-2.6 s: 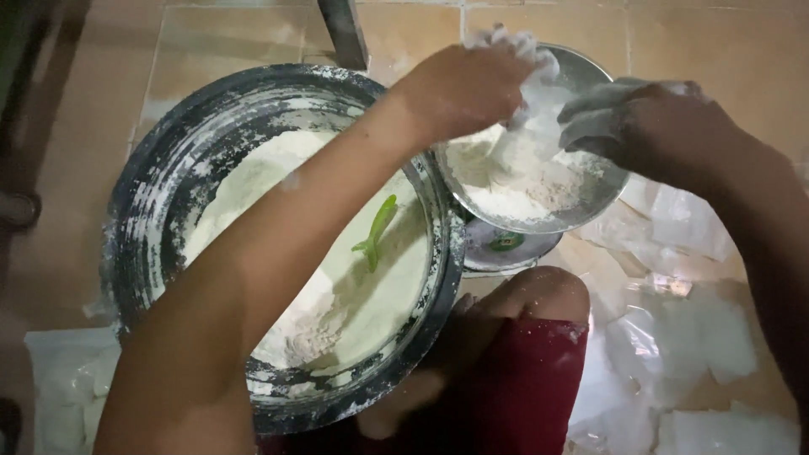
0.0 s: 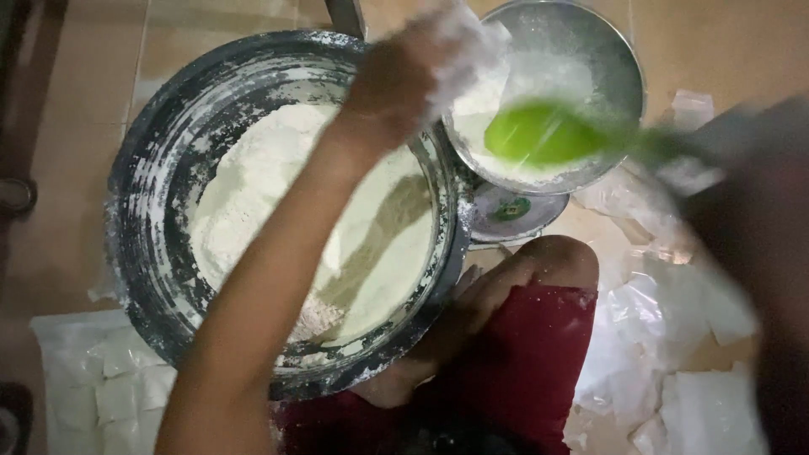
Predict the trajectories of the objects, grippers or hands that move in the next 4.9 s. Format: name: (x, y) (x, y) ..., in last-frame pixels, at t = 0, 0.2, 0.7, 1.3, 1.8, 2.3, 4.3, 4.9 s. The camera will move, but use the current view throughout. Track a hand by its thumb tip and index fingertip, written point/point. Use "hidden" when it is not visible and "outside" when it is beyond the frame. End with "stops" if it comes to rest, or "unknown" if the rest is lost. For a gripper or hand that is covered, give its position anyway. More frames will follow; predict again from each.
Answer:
green plastic scoop: (575, 135) (427, 235) (366, 239) stops
small clear plastic bag: (537, 78) (545, 97) (513, 120) (420, 93) (263, 219) (238, 265) outside hidden
left hand: (474, 56)/(476, 39) (471, 51)/(496, 57) (546, 47)/(527, 52) (372, 43)/(373, 16) (266, 260)/(291, 223) (288, 293)/(284, 269) outside (251, 417)/(232, 403)
right hand: (657, 219)/(654, 184) (452, 237)/(458, 218) (507, 140)/(527, 115) (478, 83)/(511, 73) (277, 228)/(275, 203) (218, 435)/(138, 438) outside (433, 367)/(428, 355)

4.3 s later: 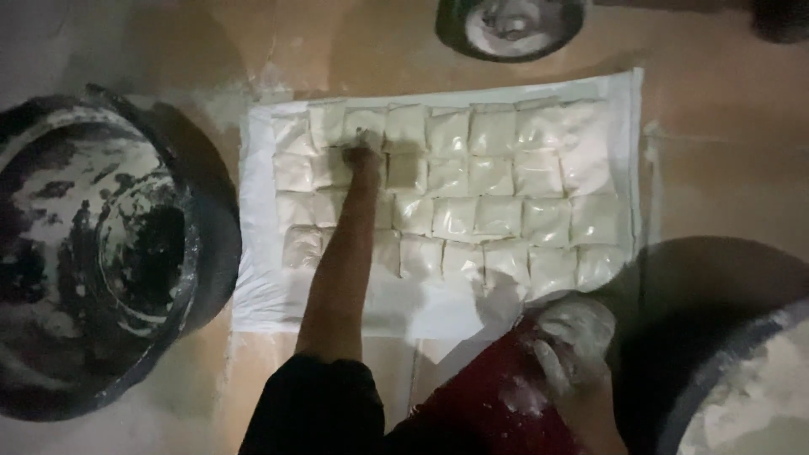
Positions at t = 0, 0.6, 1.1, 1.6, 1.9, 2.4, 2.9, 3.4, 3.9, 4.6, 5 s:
left hand: (377, 150)/(363, 153) (704, 424)/(735, 413) outside outside outside outside outside outside outside outside outside
right hand: (537, 350)/(542, 331) outside outside outside outside outside outside outside outside outside outside

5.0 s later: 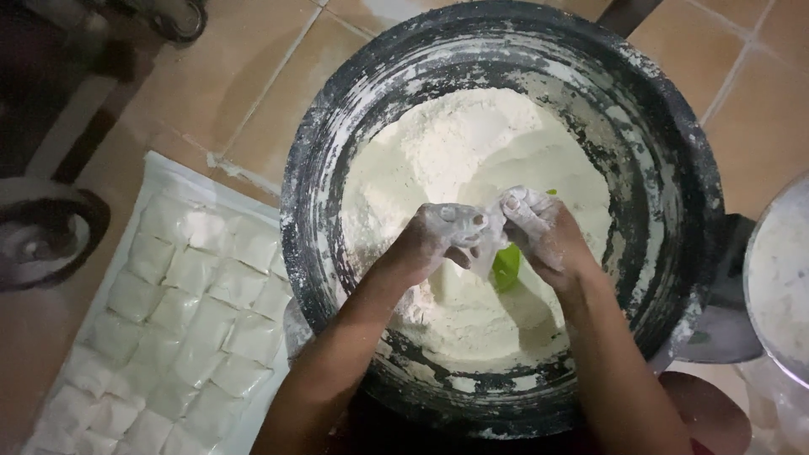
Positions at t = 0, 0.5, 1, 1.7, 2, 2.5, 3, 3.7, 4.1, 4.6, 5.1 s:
green plastic scoop: (508, 262) (508, 262) (508, 262) (508, 262) (508, 262) (514, 249) (474, 221) (528, 219) (500, 234) (555, 268) (530, 261)
small clear plastic bag: (485, 243) (482, 231) (484, 213) (476, 214) (483, 209) (435, 209) (419, 183) (445, 200) (458, 212) (484, 226) (495, 245)
left hand: (480, 221)/(484, 221) (484, 214)/(479, 202) (462, 204)/(457, 197) (479, 206)/(460, 177) (452, 207)/(464, 182) (434, 178)/(432, 176) (416, 156)/(407, 152) (451, 177)/(445, 176) (469, 201)/(468, 193) (497, 218)/(486, 216) (482, 228)/(488, 244)
right hand: (503, 196)/(500, 224) (498, 210)/(502, 190) (516, 198)/(530, 197) (503, 198)/(512, 205) (507, 195)/(512, 198) (543, 220)/(541, 218) (525, 235)/(521, 230) (575, 245)/(579, 234) (526, 239)/(534, 237) (579, 296)/(589, 272) (552, 270)/(559, 278)

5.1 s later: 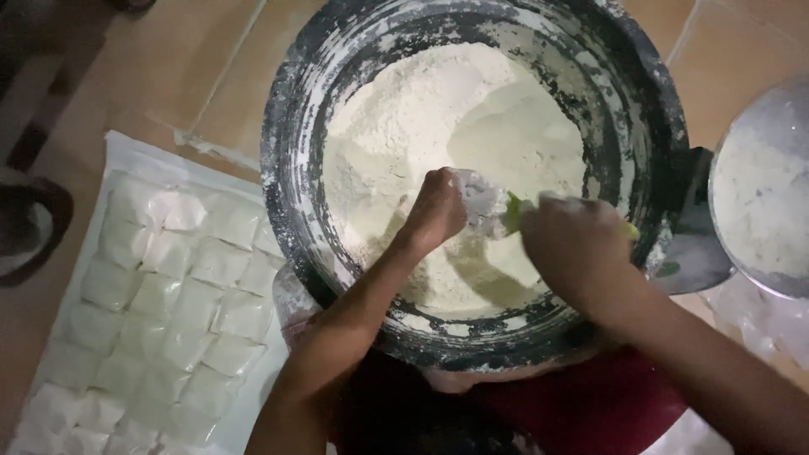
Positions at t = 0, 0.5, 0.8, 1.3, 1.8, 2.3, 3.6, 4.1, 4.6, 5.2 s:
green plastic scoop: (516, 212) (551, 179) (497, 224) (552, 218) (474, 204) (528, 205) (585, 236) (585, 236) (517, 218) (495, 219)
small clear plastic bag: (480, 202) (460, 191) (465, 196) (464, 200) (459, 197) (451, 190) outside outside outside outside
left hand: (466, 187)/(473, 202) (448, 188)/(448, 183) (440, 189)/(444, 185) (451, 193)/(449, 196) (444, 189)/(449, 191) (439, 189)/(444, 184) unknown
right hand: (538, 222)/(545, 229) (599, 180)/(606, 193) (520, 218)/(524, 210) (580, 233)/(575, 214) (500, 208)/(501, 203) (541, 184)/(561, 172) outside outside (568, 220)/(557, 207) (520, 222)/(518, 217)

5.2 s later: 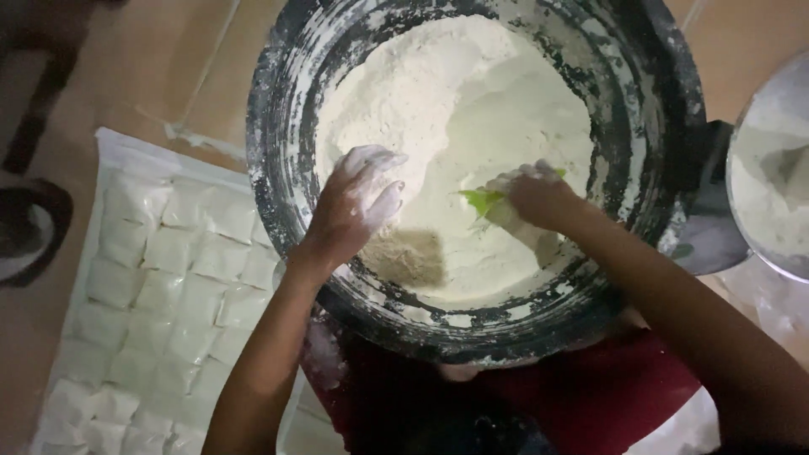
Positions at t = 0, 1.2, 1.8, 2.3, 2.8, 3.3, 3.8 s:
green plastic scoop: (487, 198) hidden hidden (511, 227) stops
small clear plastic bag: (791, 174) outside outside outside outside outside (502, 180)
left hand: (402, 189)/(405, 163) outside outside outside outside (805, 103)/outside (435, 203)/(474, 177)

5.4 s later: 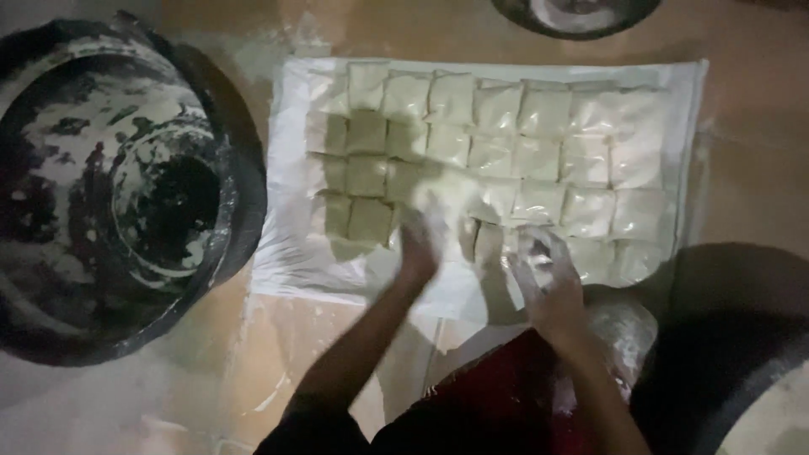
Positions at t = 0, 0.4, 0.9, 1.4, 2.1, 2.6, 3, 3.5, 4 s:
small clear plastic bag: (442, 202) (376, 83) hidden hidden hidden hidden hidden hidden hidden
left hand: (436, 225)/(431, 206) (379, 102)/(372, 89) (385, 118)/(375, 104) outside outside outside outside outside outside
right hand: (508, 255)/(533, 233) (533, 308)/(537, 296) (573, 372)/(575, 355) outside outside outside outside outside outside

